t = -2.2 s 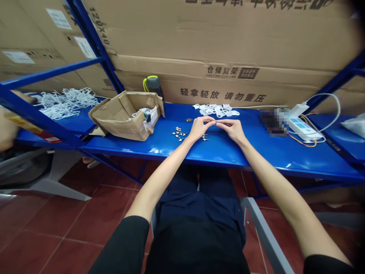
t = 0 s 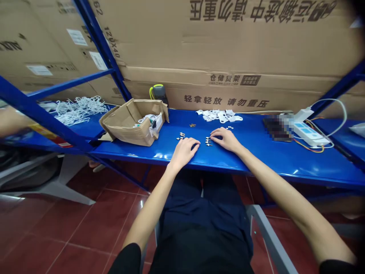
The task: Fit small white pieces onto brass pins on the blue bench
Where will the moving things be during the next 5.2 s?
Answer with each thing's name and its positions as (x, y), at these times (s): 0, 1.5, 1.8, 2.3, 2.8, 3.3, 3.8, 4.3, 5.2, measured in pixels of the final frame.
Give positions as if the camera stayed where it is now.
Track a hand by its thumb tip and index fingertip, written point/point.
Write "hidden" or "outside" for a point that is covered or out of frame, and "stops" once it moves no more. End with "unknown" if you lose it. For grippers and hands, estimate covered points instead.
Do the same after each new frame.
right hand: (210, 138)/(208, 140) (216, 152)/(221, 140) (216, 152)/(221, 140) (217, 150)/(218, 142) stops

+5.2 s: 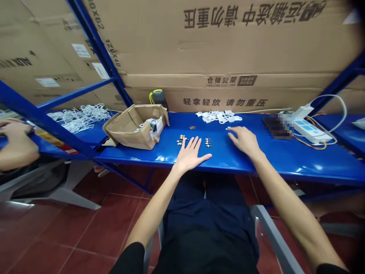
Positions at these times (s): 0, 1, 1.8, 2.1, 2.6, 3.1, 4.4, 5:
brass pin: hidden hidden (199, 132) (201, 132) (196, 118) (198, 116) (214, 127) (217, 126)
left hand: (212, 154)/(202, 139) (197, 130)/(198, 130) (198, 130)/(201, 131) (199, 130)/(200, 133) (193, 120)/(195, 120) (193, 118)/(194, 119) (212, 128)/(213, 129) (216, 127)/(217, 128)
right hand: (229, 133)/(227, 130) (229, 128)/(228, 129) (223, 132)/(221, 132) (223, 132)/(220, 132) (192, 151)/(197, 137) (198, 133)/(198, 123) (219, 126)/(218, 125) (218, 125)/(218, 125)

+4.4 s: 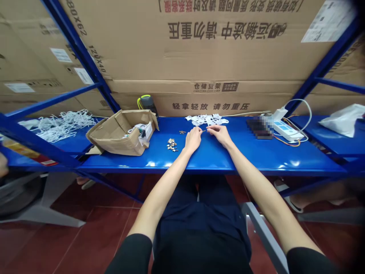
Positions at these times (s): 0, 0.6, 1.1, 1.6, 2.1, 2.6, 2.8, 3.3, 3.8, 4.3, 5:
brass pin: (204, 131) (206, 130) (205, 129) (205, 130) (204, 129) (203, 131) (203, 132) (203, 136) (198, 143) stops
left hand: (201, 132)/(202, 133) (204, 130)/(206, 131) (203, 129)/(205, 130) (203, 129)/(205, 130) (202, 130)/(204, 131) (202, 131)/(203, 132) (203, 133)/(204, 134) (201, 136)/(203, 136) (184, 134)/(186, 131) (185, 134)/(187, 134) (190, 135)/(192, 135)
right hand: (207, 130)/(206, 129) (207, 129)/(207, 128) (207, 128)/(207, 127) (207, 128)/(207, 127) (205, 129)/(206, 128) (205, 131)/(205, 130) (204, 132)/(204, 132) (204, 135)/(203, 136) (198, 144)/(199, 144) (220, 127)/(217, 128) (211, 131)/(210, 133)

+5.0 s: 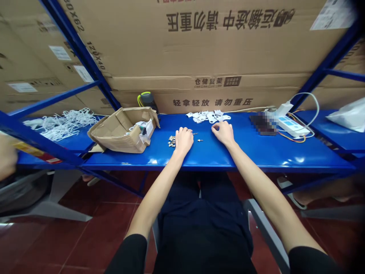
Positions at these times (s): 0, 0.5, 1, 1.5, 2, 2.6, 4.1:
brass pin: (195, 133) (200, 131) (200, 131) (201, 130) (201, 131) (202, 131) (200, 139)
left hand: (191, 132)/(192, 132) (197, 131)/(197, 133) (198, 130)/(198, 132) (198, 129)/(199, 131) (200, 131)/(199, 132) (200, 130)/(201, 131) (186, 133)/(192, 132)
right hand: (212, 128)/(211, 130) (205, 131)/(202, 131) (203, 130)/(202, 131) (202, 131)/(202, 129) (201, 132)/(200, 131) (201, 131)/(202, 132) (203, 138)/(202, 139)

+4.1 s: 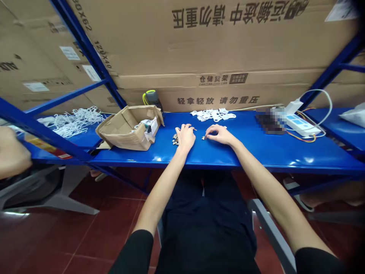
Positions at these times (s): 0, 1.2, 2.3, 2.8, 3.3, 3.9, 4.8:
brass pin: (195, 129) (197, 132) (201, 131) (204, 128) stops
left hand: (190, 132)/(196, 130) (193, 131)/(196, 132) (197, 131)/(199, 132) (200, 129)/(202, 129) (201, 129)/(202, 130) (203, 130)/(203, 131) (205, 127)/(205, 129)
right hand: (207, 136)/(206, 138) (205, 135)/(204, 137) (216, 128)/(212, 127) (207, 129)/(206, 129) stops

